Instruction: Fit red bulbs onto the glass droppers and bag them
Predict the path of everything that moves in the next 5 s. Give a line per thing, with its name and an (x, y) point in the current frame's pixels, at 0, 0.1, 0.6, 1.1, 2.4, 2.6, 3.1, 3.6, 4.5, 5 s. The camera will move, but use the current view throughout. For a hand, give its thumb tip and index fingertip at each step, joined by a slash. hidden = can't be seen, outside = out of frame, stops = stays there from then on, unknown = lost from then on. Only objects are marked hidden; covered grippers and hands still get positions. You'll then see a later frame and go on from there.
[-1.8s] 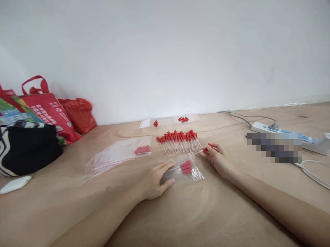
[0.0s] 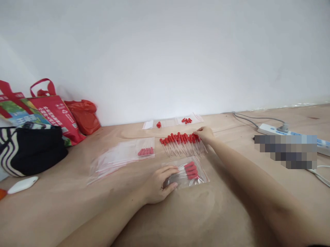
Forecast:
clear zip bag: (187, 172) (186, 172) (186, 170) (186, 169) (185, 171) (185, 172) (187, 173) (174, 185) (139, 140) (145, 146)
glass dropper with red bulb: (202, 142) (202, 141) (215, 157) (213, 158) (192, 172) (192, 175) (189, 178) hidden hidden hidden
left hand: (176, 185)/(182, 174) (175, 184)/(182, 176) (176, 184)/(187, 179) (176, 183)/(187, 177) (177, 185)/(185, 167) (177, 185)/(185, 167) (177, 189)/(183, 166) (182, 174)/(179, 153) (148, 141)/(145, 136) (123, 149)/(123, 146)
right hand: (194, 133)/(197, 134) (196, 130)/(199, 132) (225, 141)/(224, 143) (223, 145)/(221, 147) (201, 171)/(201, 171) (199, 173)/(203, 175) (197, 168)/(204, 168) (186, 170)/(191, 168) (197, 168)/(197, 167) (196, 169)/(195, 165)

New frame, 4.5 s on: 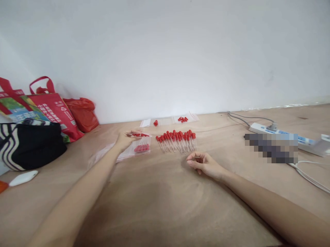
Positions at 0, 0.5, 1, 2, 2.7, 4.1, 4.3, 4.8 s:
clear zip bag: (135, 137) (141, 142) stops
clear zip bag: hidden (115, 148) (115, 147) (164, 169) hidden (170, 172) stops
left hand: (143, 138)/(141, 134) (120, 145)/(120, 143) (117, 141)/(115, 140) (170, 192)/(172, 175) unknown
right hand: (188, 162)/(189, 162) (187, 163)/(187, 160) (187, 164)/(187, 161) (190, 163)/(191, 164) (187, 168)/(184, 157) (183, 171)/(187, 163) (183, 170)/(184, 169) (186, 189)/(187, 181)

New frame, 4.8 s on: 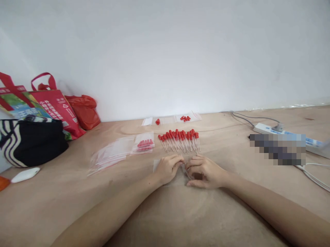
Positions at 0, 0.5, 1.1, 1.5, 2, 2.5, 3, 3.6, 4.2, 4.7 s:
clear zip bag: (174, 172) (177, 182) (179, 170) (181, 169) (183, 169) stops
glass dropper with red bulb: hidden hidden hidden hidden (198, 141) (200, 140) (209, 154) (188, 165) (184, 167) (182, 166)
left hand: (181, 162)/(185, 166) (180, 181)/(184, 163) (177, 180)/(180, 158) stops
right hand: (190, 189)/(190, 181) (192, 170)/(196, 174) (197, 176)/(202, 182) (200, 179)/(205, 182) (196, 133)/(197, 132) (199, 129)/(200, 130) (215, 141)/(216, 143) (196, 163)/(197, 163) (198, 149)/(196, 149) (196, 135)/(197, 136)

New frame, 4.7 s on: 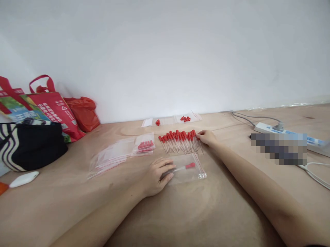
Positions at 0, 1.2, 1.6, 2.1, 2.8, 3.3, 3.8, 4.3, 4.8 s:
glass dropper with red bulb: (200, 142) (199, 156) (187, 164) (185, 165) stops
glass dropper with red bulb: hidden hidden hidden (197, 142) (202, 139) (210, 152) (206, 151) (186, 161) (185, 164)
right hand: (196, 135)/(198, 136) (209, 147)/(211, 149) (196, 162)/(196, 161) (198, 136)/(199, 136) (204, 125)/(205, 128) (220, 142)/(220, 142) (214, 144)/(215, 145) (196, 157)/(197, 159) (201, 145)/(201, 146)

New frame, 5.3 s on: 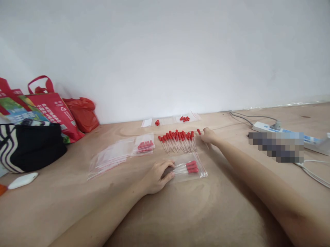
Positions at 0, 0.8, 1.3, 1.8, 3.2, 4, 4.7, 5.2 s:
glass dropper with red bulb: (202, 137) (203, 152) (191, 160) (184, 163) hidden hidden hidden hidden
glass dropper with red bulb: hidden hidden hidden hidden (212, 150) (201, 153) (185, 160) (183, 161)
left hand: (173, 174)/(175, 170) (174, 174)/(177, 165) stops
right hand: (198, 135)/(200, 129) (210, 145)/(211, 143) (196, 155)/(197, 155) (193, 158)/(195, 161) (220, 140)/(221, 141) (209, 146)/(211, 147) (191, 157)/(194, 159) (195, 152)/(197, 156)

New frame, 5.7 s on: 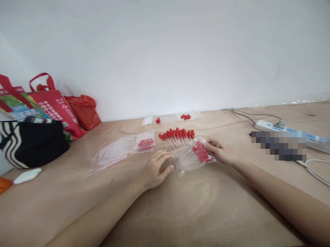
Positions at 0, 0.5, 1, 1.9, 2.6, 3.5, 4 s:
clear zip bag: (193, 157) (211, 137) stops
clear zip bag: (113, 151) (118, 148) (128, 143) (176, 174) (175, 174) (177, 168) (180, 168)
glass dropper with red bulb: hidden hidden (195, 139) hidden (205, 155) (193, 163) (193, 167)
left hand: (172, 166)/(175, 158) (122, 146)/(115, 145) (127, 144)/(126, 146) (186, 191)/(188, 172) (187, 190)/(187, 169) (190, 176)/(190, 159) (184, 180)/(186, 162)
right hand: (203, 144)/(205, 147) (217, 136)/(215, 134) (211, 139)/(215, 138) unknown

